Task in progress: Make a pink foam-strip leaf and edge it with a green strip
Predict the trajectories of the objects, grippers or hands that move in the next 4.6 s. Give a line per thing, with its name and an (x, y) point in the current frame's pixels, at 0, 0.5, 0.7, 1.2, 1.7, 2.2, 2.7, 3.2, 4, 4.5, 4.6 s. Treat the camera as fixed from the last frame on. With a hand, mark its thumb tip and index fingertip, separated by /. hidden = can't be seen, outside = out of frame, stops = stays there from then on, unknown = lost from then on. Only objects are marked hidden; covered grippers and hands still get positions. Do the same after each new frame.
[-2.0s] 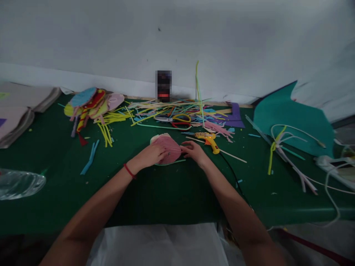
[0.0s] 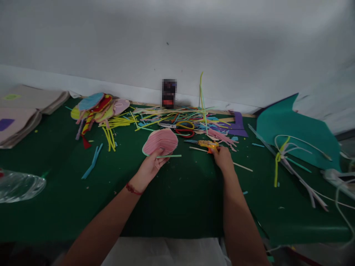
yellow hot glue gun: (211, 146) (214, 138) (203, 141) (193, 145) (192, 145) (191, 145) (191, 146) (191, 145) (195, 144) stops
right hand: (212, 148)/(215, 149) (212, 142)/(215, 143) (194, 150)/(206, 144) (187, 155)/(199, 147) (187, 155)/(199, 148) (188, 155)/(197, 148) (187, 155)/(197, 148) (188, 155)/(197, 148) (192, 154)/(201, 148) stops

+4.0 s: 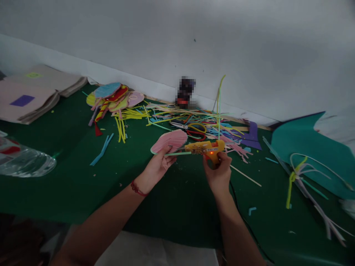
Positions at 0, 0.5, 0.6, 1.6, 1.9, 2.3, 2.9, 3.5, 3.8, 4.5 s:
pink leaf with green edging: (169, 142) (170, 143) (170, 143) (171, 143) (171, 143) (171, 144) (170, 151) stops
yellow hot glue gun: (209, 149) (211, 148) (212, 148) (215, 148) (216, 148) (218, 147) (220, 149) (220, 153) stops
left hand: (171, 147)/(170, 147) (171, 147)/(172, 146) (171, 147)/(171, 145) (173, 148)/(172, 147) (171, 149)/(171, 148) (172, 148)/(171, 148) (173, 154)/(172, 157) (161, 159)/(163, 160) (167, 166)/(169, 165) (166, 169)/(170, 168)
right hand: (203, 158)/(214, 154) (205, 158)/(216, 154) (206, 158)/(217, 154) (210, 157)/(221, 154) (211, 158)/(222, 154) (211, 156)/(225, 154) (215, 154)/(226, 152) (200, 156)/(202, 151) (173, 175)/(176, 163) (177, 173)/(174, 168)

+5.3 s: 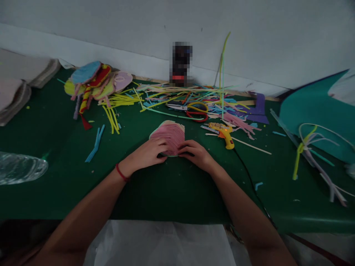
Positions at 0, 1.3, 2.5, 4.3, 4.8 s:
left hand: (167, 157)/(173, 154) (174, 151)/(176, 153) (176, 151)/(175, 151) unknown

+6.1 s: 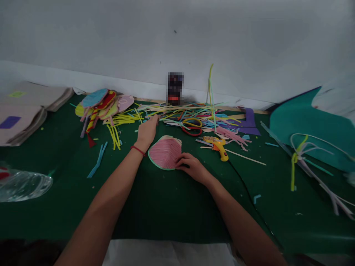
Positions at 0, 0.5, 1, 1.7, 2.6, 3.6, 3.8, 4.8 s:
mint green strip with bent tip: (175, 127) (192, 124) (186, 137) (178, 152) stops
left hand: (156, 122)/(158, 120) (169, 130)/(180, 122) unknown

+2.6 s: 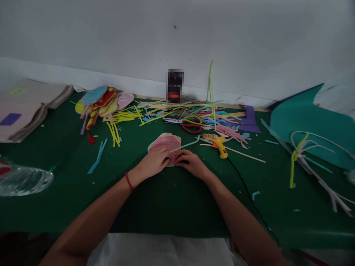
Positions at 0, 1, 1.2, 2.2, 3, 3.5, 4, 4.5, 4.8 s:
yellow hot glue gun: (219, 143) (219, 143) (219, 143) (219, 143) (219, 143) (219, 143) (218, 141) (222, 138) (235, 142)
mint green strip with bent tip: (177, 149) (178, 149) (178, 148) (178, 148) (178, 149) (178, 148) (178, 149) (163, 131) (167, 130)
left hand: (169, 160)/(172, 161) (169, 159)/(172, 160) (169, 159)/(172, 160) (169, 159)/(172, 160) (169, 158)/(172, 160) (169, 159)/(172, 160) (169, 158)/(170, 160) (161, 148)/(165, 147) (158, 147)/(163, 144)
right hand: (176, 164)/(174, 165) (176, 164)/(175, 165) (176, 164)/(175, 165) (176, 164)/(175, 165) (176, 163)/(175, 166) (176, 164)/(175, 166) (214, 144)/(217, 145) (225, 145)/(228, 148) (238, 146)/(242, 148)

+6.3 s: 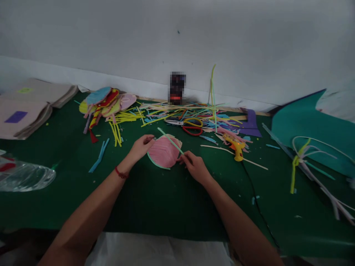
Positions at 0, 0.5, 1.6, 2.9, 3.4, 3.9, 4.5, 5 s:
mint green strip with bent tip: (179, 149) (188, 153) (199, 159) stops
left hand: (154, 139)/(154, 137) (158, 137)/(161, 136) (170, 160)/(170, 160) (153, 147)/(152, 142) (154, 145)/(156, 141) (163, 165)/(165, 162) (170, 163)/(172, 162) (166, 155)/(166, 155)
right hand: (181, 156)/(180, 160) (187, 155)/(186, 160) (190, 160)/(188, 161) (183, 159)/(183, 160) (189, 162)/(189, 164) (184, 165)/(184, 164) (177, 164)/(174, 165) (178, 164)/(175, 165)

